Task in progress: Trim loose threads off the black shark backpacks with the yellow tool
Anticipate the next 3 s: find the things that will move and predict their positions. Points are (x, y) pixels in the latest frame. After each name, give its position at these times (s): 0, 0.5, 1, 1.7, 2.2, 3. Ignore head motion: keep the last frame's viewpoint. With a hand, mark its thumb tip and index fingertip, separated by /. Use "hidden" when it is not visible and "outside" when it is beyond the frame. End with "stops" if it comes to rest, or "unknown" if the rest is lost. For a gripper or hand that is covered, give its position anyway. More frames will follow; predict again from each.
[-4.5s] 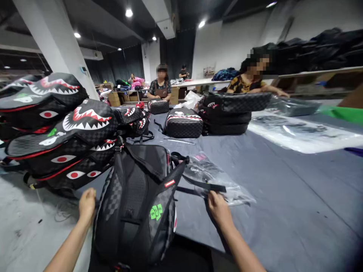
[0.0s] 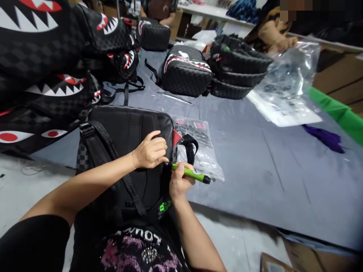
black checkered shark backpack: (126, 162) (129, 154) (131, 153) (129, 155) (131, 159) (126, 163)
yellow-green pen-shaped trimming tool: (190, 173) (186, 168) (188, 167) (187, 164) (184, 158) (190, 181)
left hand: (169, 162)/(162, 157) (169, 160)/(162, 157) (169, 159)/(162, 157) (169, 157)/(162, 156) (168, 154)/(164, 155) (173, 156)/(161, 155)
right hand: (178, 163)/(175, 166) (175, 159)/(172, 163) (177, 157)/(173, 161) (178, 155)/(173, 161) (174, 154)/(170, 162) (182, 169)/(186, 160)

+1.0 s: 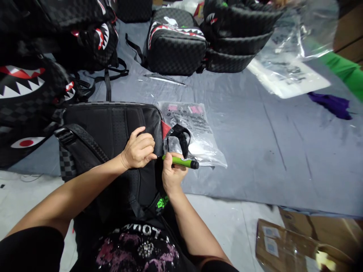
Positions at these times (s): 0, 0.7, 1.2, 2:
black checkered shark backpack: (112, 157) (112, 158) (114, 164) (107, 171)
yellow-green pen-shaped trimming tool: (181, 162) (181, 158) (177, 152) (184, 179)
right hand: (168, 153)/(164, 157) (169, 150)/(165, 156) (165, 149)/(162, 157) (173, 167)/(176, 156)

